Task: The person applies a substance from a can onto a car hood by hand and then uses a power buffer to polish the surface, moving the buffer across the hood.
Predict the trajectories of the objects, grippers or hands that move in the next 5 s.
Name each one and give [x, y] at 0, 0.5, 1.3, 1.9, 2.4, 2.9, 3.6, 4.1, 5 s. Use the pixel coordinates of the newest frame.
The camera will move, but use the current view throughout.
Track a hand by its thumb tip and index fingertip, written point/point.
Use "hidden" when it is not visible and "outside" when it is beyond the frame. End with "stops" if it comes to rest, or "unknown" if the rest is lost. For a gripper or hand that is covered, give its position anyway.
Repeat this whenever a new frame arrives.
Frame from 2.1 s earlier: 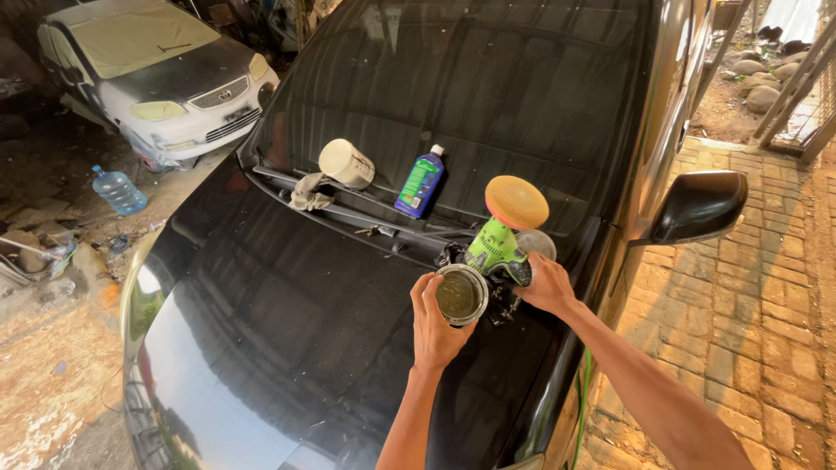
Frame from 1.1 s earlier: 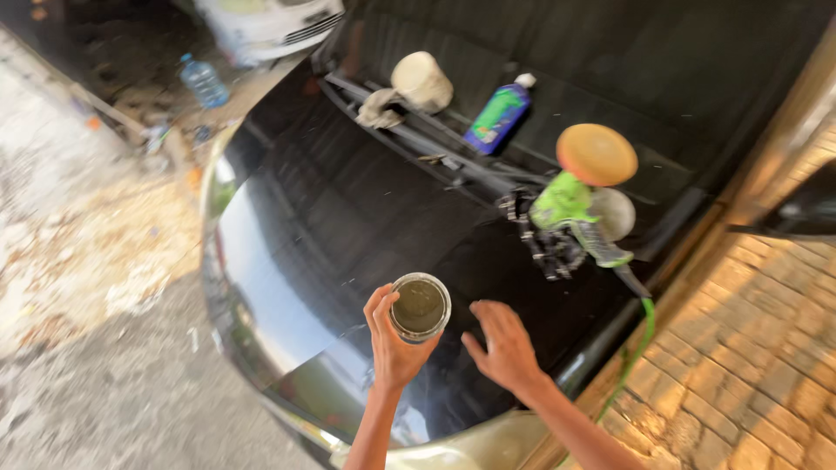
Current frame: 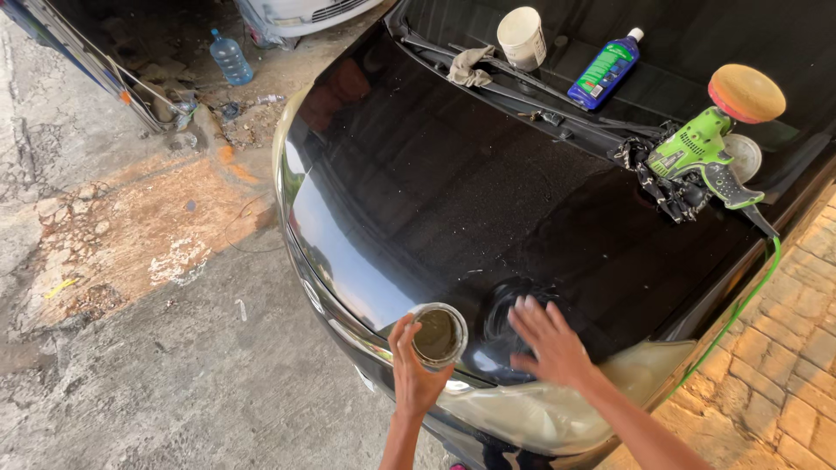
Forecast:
open white can of polishing compound: [436, 336] [425, 327] [483, 299] [479, 306] [435, 334] [423, 345] [403, 354] [438, 337] [463, 329]
left hand: [452, 355]/[419, 321] [443, 349]/[405, 317] [486, 341]/[477, 305] [493, 339]/[481, 305] [452, 353]/[419, 323] [439, 362]/[404, 335] [422, 366]/[384, 344] [455, 356]/[424, 323] [479, 351]/[446, 312]
right hand: [509, 360]/[512, 308] [481, 414]/[470, 355] [482, 366]/[474, 321] [488, 375]/[476, 322] [478, 395]/[478, 338] [444, 368]/[449, 317] [445, 382]/[436, 331] [511, 380]/[508, 329] [517, 417]/[547, 367]

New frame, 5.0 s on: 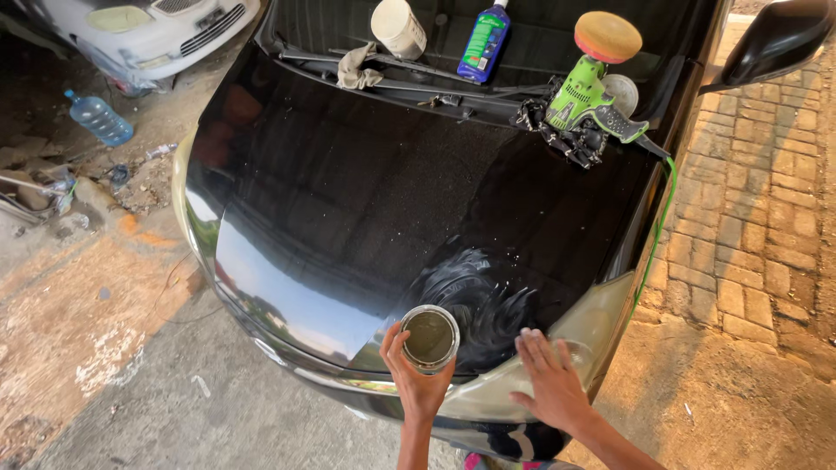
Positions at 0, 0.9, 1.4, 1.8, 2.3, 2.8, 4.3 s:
open white can of polishing compound: [428, 338] [516, 167] [513, 45] stops
green power buffer with orange pad: [585, 89] [585, 89] [585, 89] [585, 89] [591, 87] [604, 115] [500, 342]
left hand: [451, 353]/[406, 330] [553, 174]/[512, 127] [500, 212]/[449, 195] [503, 209]/[456, 190] [547, 211]/[524, 190] [577, 208]/[538, 166] [534, 371]/[491, 348]
right hand: [507, 398]/[518, 339] [553, 166]/[537, 103] [520, 54]/outside [526, 64]/outside [603, 105]/[619, 70] [620, 140]/[634, 103] [488, 351]/[519, 321]

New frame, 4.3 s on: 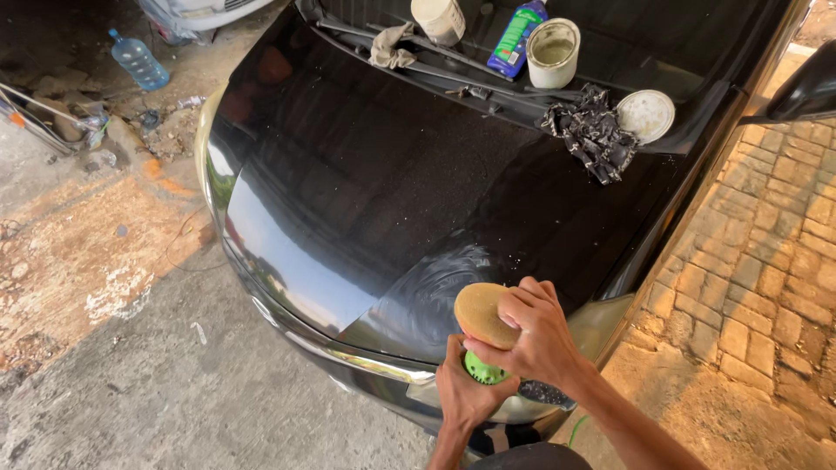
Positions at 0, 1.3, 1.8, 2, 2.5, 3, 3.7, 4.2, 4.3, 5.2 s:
green power buffer with orange pad: [487, 342] [474, 322] [432, 315] [432, 315] [428, 318] [394, 340] [365, 361] [360, 357] [367, 352] [401, 306]
left hand: [514, 375]/[476, 346] [457, 360]/[442, 367] [414, 357]/[400, 363] [414, 357]/[400, 362] [408, 359]/[395, 363] [377, 382]/[370, 384] [355, 404]/[350, 405] [351, 404]/[346, 404] [354, 399]/[349, 400] [377, 356]/[369, 358]
right hand: [471, 348]/[507, 324] [485, 358]/[499, 330] [483, 365]/[483, 327] [479, 364]/[481, 330] [459, 362]/[474, 333] [424, 380]/[438, 352] [395, 398]/[406, 370] [389, 394]/[402, 365] [395, 389]/[409, 361] [429, 339]/[445, 324]

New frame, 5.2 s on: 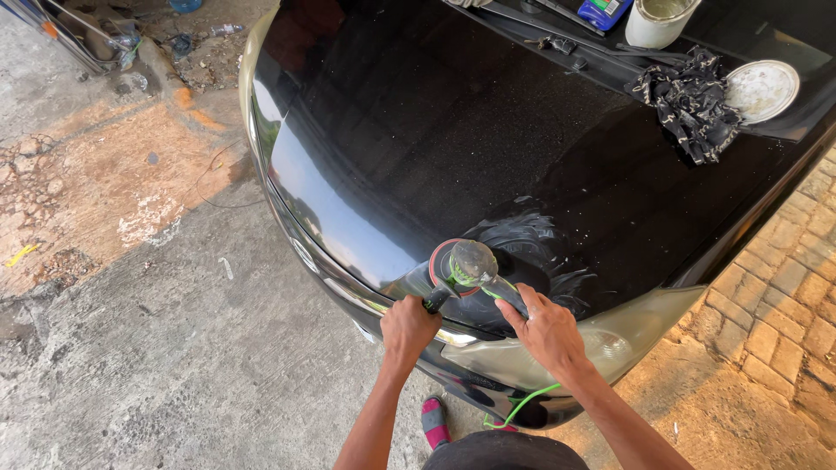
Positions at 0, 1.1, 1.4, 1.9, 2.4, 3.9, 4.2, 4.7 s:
green power buffer with orange pad: [468, 266] [537, 225] [557, 213] [553, 212] [511, 248] [411, 312] [395, 319] [422, 324]
left hand: [431, 313]/[421, 313] [485, 270]/[473, 270] [501, 258]/[490, 257] [500, 254]/[486, 254] [467, 290]/[456, 291] [389, 349]/[383, 351] [377, 359]/[372, 358] [399, 370]/[389, 371]
right hand: [500, 304]/[516, 291] [570, 262]/[581, 255] [590, 249]/[600, 244] [584, 250]/[601, 243] [541, 287]/[562, 274] [436, 351]/[457, 328] [422, 357]/[442, 334] [449, 365]/[470, 342]

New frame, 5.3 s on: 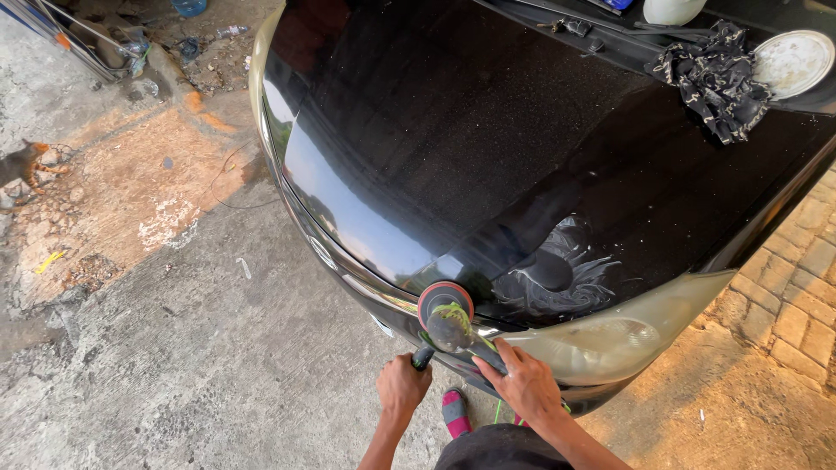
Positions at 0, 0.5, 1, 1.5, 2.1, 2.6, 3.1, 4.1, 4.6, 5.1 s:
green power buffer with orange pad: [448, 324] [466, 331] [504, 341] [531, 344] [587, 329] [649, 310] [633, 314] [514, 334] [469, 325] [422, 313]
left hand: [425, 365]/[417, 367] [440, 374]/[431, 373] [467, 379]/[455, 379] [488, 375]/[475, 379] [532, 360]/[517, 361] [575, 336]/[567, 336] [562, 342]/[553, 345] [473, 368]/[461, 370] [438, 361]/[428, 364] [398, 353]/[394, 354]
right hand: [478, 362]/[497, 339] [497, 369]/[517, 348] [535, 385]/[557, 364] [562, 391]/[582, 374] [618, 379]/[636, 364] [673, 364]/[684, 350] [659, 368]/[669, 354] [541, 377]/[565, 359] [495, 363]/[517, 345] [448, 349]/[469, 327]

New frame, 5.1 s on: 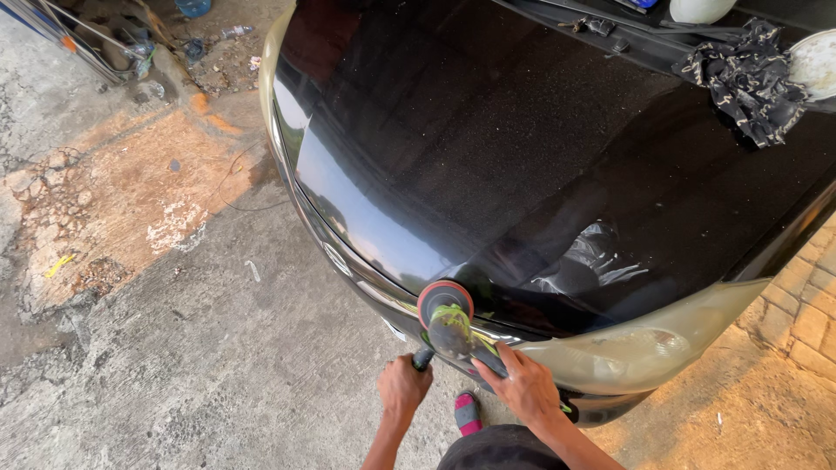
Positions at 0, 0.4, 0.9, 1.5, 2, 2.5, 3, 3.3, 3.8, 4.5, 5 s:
green power buffer with orange pad: [448, 326] [455, 330] [534, 361] [508, 344] [562, 348] [677, 320] [708, 300] [645, 320] [573, 336] [547, 336] [575, 326]
left hand: [422, 366]/[418, 366] [432, 373]/[422, 373] [491, 394]/[479, 395] [470, 380]/[462, 386] [528, 394]/[510, 395] [616, 374]/[607, 374] [641, 353]/[632, 353] [590, 368]/[579, 367] [533, 386]/[522, 386] [518, 392]/[507, 394] [535, 377]/[526, 377]
right hand: [478, 367]/[499, 344] [486, 371]/[509, 348] [567, 408]/[588, 388] [538, 389]/[561, 371] [605, 394]/[624, 376] [731, 378]/[736, 364] [756, 362]/[766, 345] [696, 369]/[708, 354] [619, 385]/[635, 365] [595, 378]/[611, 363] [623, 370]/[639, 357]

